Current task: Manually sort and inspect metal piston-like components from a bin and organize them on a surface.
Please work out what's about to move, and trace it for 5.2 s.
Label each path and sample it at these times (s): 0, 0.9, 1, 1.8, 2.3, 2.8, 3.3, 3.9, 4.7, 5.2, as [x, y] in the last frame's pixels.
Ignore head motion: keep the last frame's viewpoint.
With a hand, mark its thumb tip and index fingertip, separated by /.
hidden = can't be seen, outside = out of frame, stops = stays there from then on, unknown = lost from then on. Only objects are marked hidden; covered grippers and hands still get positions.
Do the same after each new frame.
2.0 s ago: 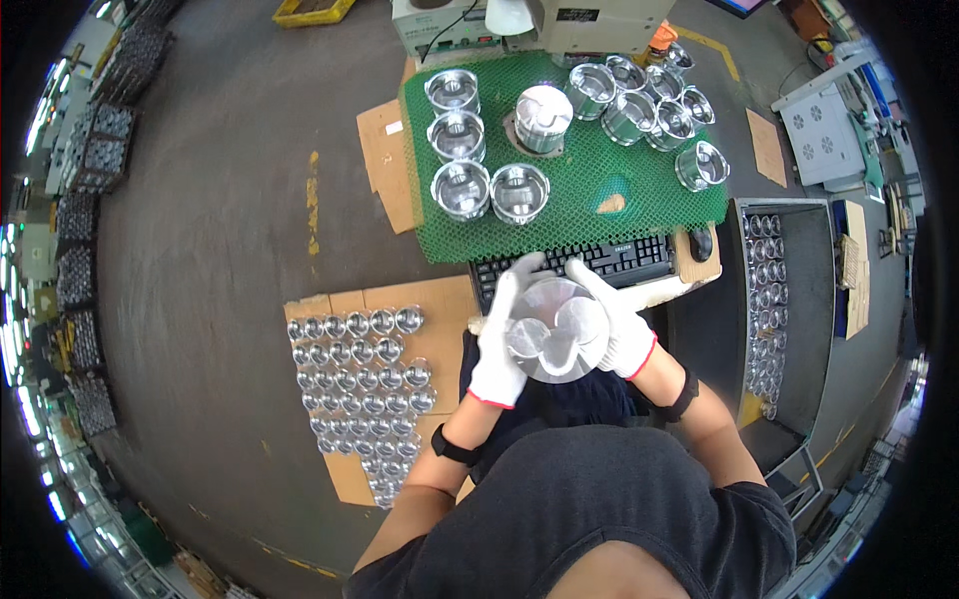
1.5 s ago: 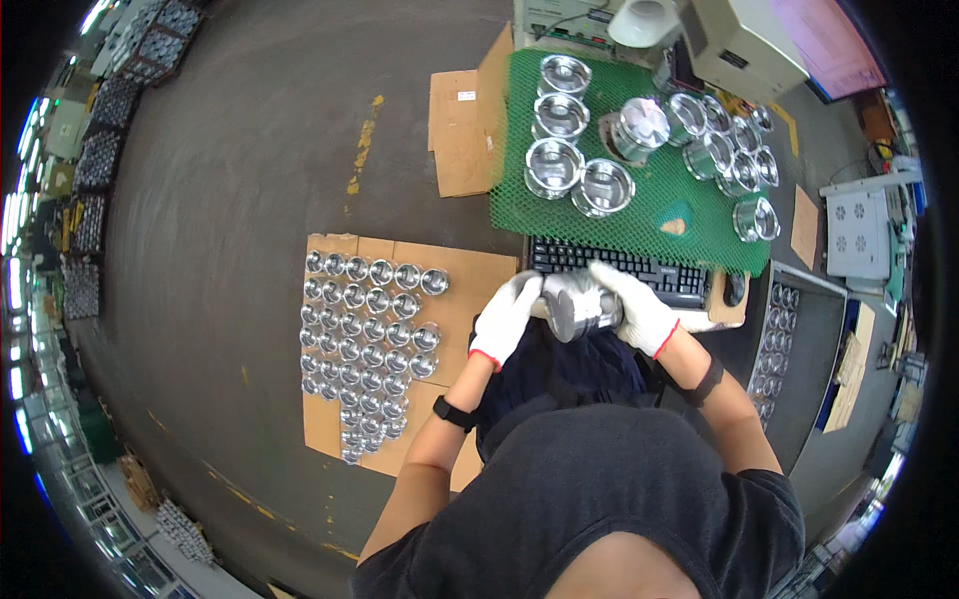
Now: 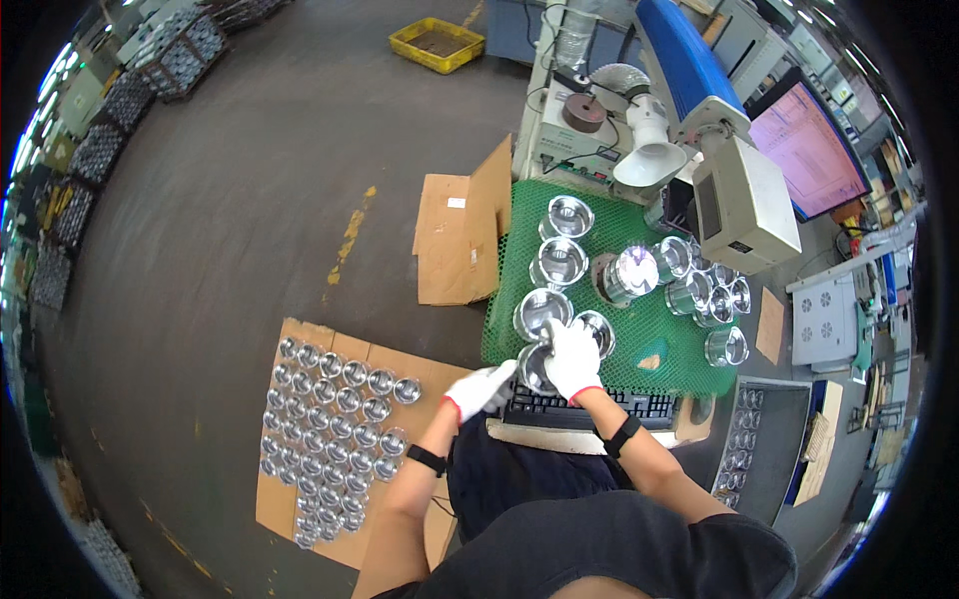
shiny metal piston: [539, 368] [637, 572] [642, 571] outside [675, 565] [675, 539] stops
pair of shiny metal pistons: [563, 241] [522, 257] [515, 271] [704, 557] [704, 554] [683, 555] [649, 556] [636, 532] [629, 531] [643, 540]
shiny metal piston: [542, 314] [660, 538] [666, 540] outside [693, 560] [691, 539] stops
shiny metal piston: [593, 334] [662, 571] [665, 570] outside [668, 579] [665, 553] [660, 559] [657, 545] stops
left hand: [509, 359]/[510, 380] [537, 254]/[541, 241] [523, 256]/[524, 241] [699, 556]/[707, 547] [695, 555]/[700, 552] [673, 557]/[677, 550] [642, 558]/[644, 545] [628, 535]/[632, 525] [622, 539]/[619, 524] [651, 580]/[641, 572]
right hand: [554, 353]/[551, 329] [635, 558]/[643, 549] [632, 565]/[641, 555] outside [667, 565]/[671, 561] [665, 541]/[669, 538] [652, 555]/[666, 547] [645, 545]/[660, 533] [622, 540]/[612, 544] [620, 553]/[605, 554]

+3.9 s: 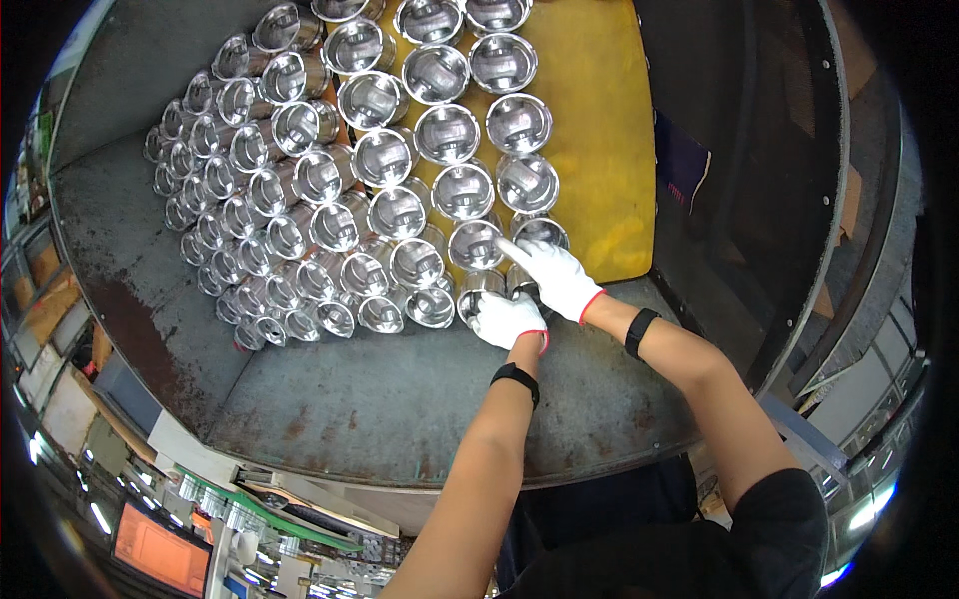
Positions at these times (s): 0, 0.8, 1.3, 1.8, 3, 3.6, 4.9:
shiny metal piston: hidden hidden hidden hidden [471, 480] [471, 480] [448, 443]
pair of shiny metal pistons: hidden hidden hidden hidden hidden [460, 486] [438, 449]
left hand: [517, 291]/[491, 295] [529, 295]/[501, 290] [608, 366]/[593, 334] [545, 459]/[539, 435] [596, 493]/[605, 480] [556, 471]/[543, 466] [492, 464]/[498, 470]
right hand: [537, 270]/[503, 237] [535, 281]/[556, 264] [562, 298]/[574, 285] [604, 409]/[613, 392] [510, 450]/[513, 432] [462, 480]/[462, 479] [443, 437]/[444, 437]

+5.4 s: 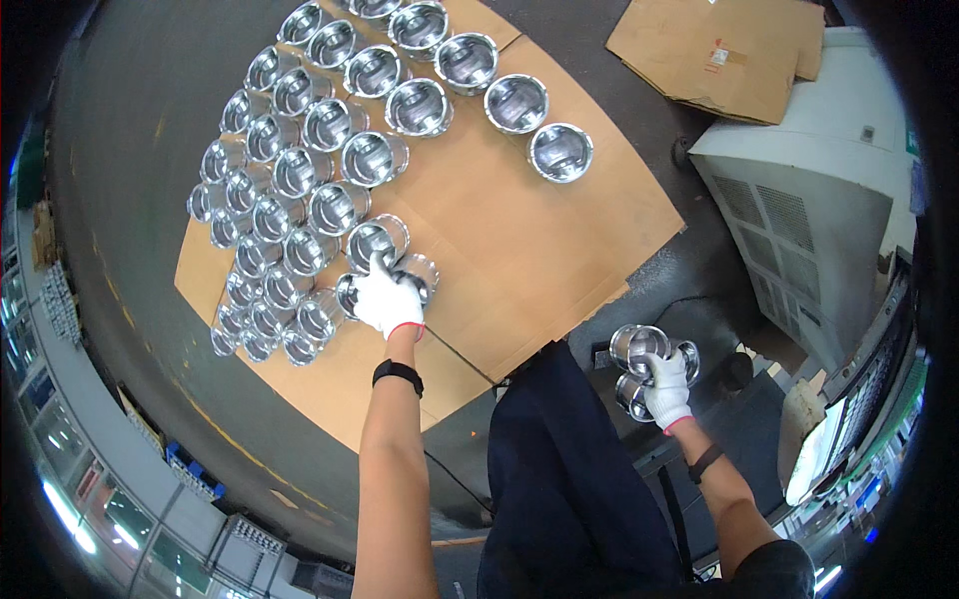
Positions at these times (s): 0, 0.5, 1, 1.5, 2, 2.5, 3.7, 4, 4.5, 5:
shiny metal piston: [415, 280] [434, 323] [394, 531] [401, 535] hidden hidden hidden hidden hidden hidden
shiny metal piston: [355, 294] [373, 333] [475, 366] [725, 418] hidden hidden hidden hidden hidden hidden
shiny metal piston: [376, 244] [396, 285] [352, 516] [353, 510] hidden hidden hidden hidden hidden hidden
shiny metal piston: [640, 349] [620, 367] outside [790, 530] [884, 411] [886, 401] hidden hidden hidden hidden
pair of shiny metal pistons: [659, 379] [643, 409] outside [769, 582] [877, 468] [881, 459] hidden hidden hidden hidden
left hand: [400, 280]/[375, 254] [407, 321]/[394, 292] [373, 520]/[344, 490] [367, 519]/[332, 480] unknown
right hand: [644, 384]/[646, 358] [631, 406]/[627, 382] outside [767, 563]/[782, 544] [870, 451]/[883, 432] [867, 448]/[891, 419] unknown

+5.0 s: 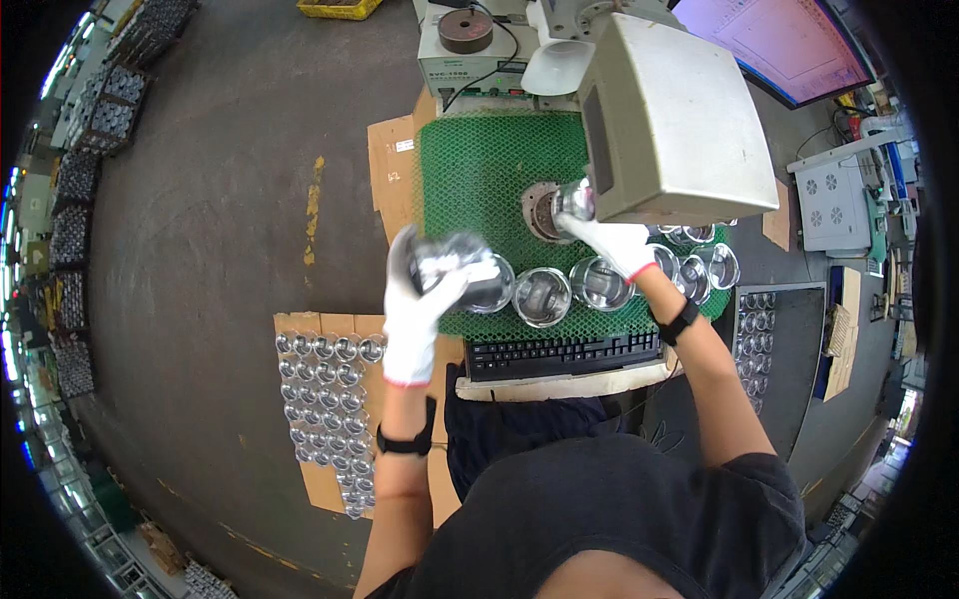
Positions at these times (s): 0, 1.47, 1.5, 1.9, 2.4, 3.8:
shiny metal piston: [450, 267] [432, 385] [439, 388] [524, 425] [502, 424] [482, 161]
left hand: [464, 274]/[414, 230] [446, 383]/[420, 354] [450, 384]/[423, 357] [543, 434]/[520, 383] [432, 399]/[454, 372] [424, 365]/[428, 355]
right hand: [558, 224]/[583, 189] [590, 331]/[598, 301] [586, 339]/[593, 310] [572, 388]/[543, 394] [512, 377]/[470, 404] [490, 328]/[500, 303]

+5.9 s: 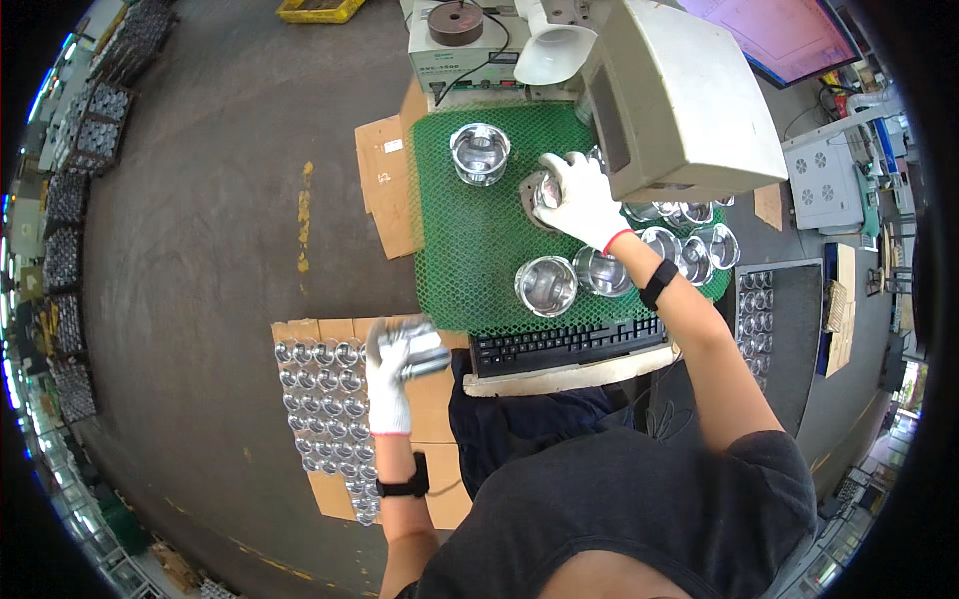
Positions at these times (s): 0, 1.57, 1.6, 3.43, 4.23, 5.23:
shiny metal piston: [411, 349] [517, 407] [511, 406] [472, 213] stops
shiny metal piston: [554, 190] [569, 197] [569, 197] [569, 197] [569, 197] [402, 415]
shiny metal piston: [545, 285] [545, 285] [545, 285] [414, 436] [644, 351] [559, 191]
left hand: [405, 346]/[386, 320] [463, 382]/[498, 356] [457, 379]/[492, 354] [369, 425]/[394, 392] [528, 248]/[504, 228] [385, 403]/[390, 392]
right hand: [546, 205]/[549, 160] [534, 360]/[506, 379] [527, 359]/[500, 378] [432, 442]/[419, 414] [669, 338]/[651, 320] [544, 204]/[555, 162]

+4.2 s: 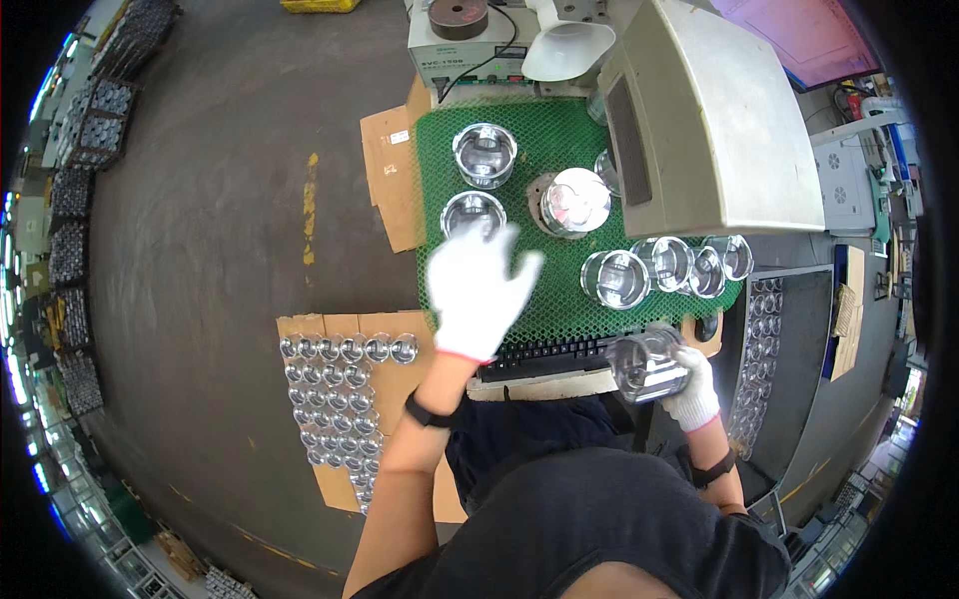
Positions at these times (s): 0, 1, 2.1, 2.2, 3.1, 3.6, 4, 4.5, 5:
shiny metal piston: [574, 202] [402, 423] [456, 404] [472, 412] [474, 287] stops
shiny metal piston: [647, 364] [560, 200] [569, 203] stops
shiny metal piston: [616, 279] [616, 279] [616, 279] [616, 279] [616, 279] [609, 278] [527, 388] [407, 419] [582, 365]
left hand: [528, 261]/[504, 240] [385, 412]/[390, 399] [431, 378]/[460, 367] [443, 380]/[473, 367] [424, 386]/[442, 374] [479, 352]/[488, 339] [433, 403]/[441, 389] [365, 429]/[381, 399] [517, 347]/[519, 342]
right hand: [673, 352]/[656, 331] [546, 211]/[558, 165] [542, 398]/[542, 363] [531, 409]/[522, 377] [498, 300]/[500, 287] [601, 295]/[612, 280] [532, 398]/[531, 387] [459, 435]/[452, 407] [592, 341]/[579, 328]

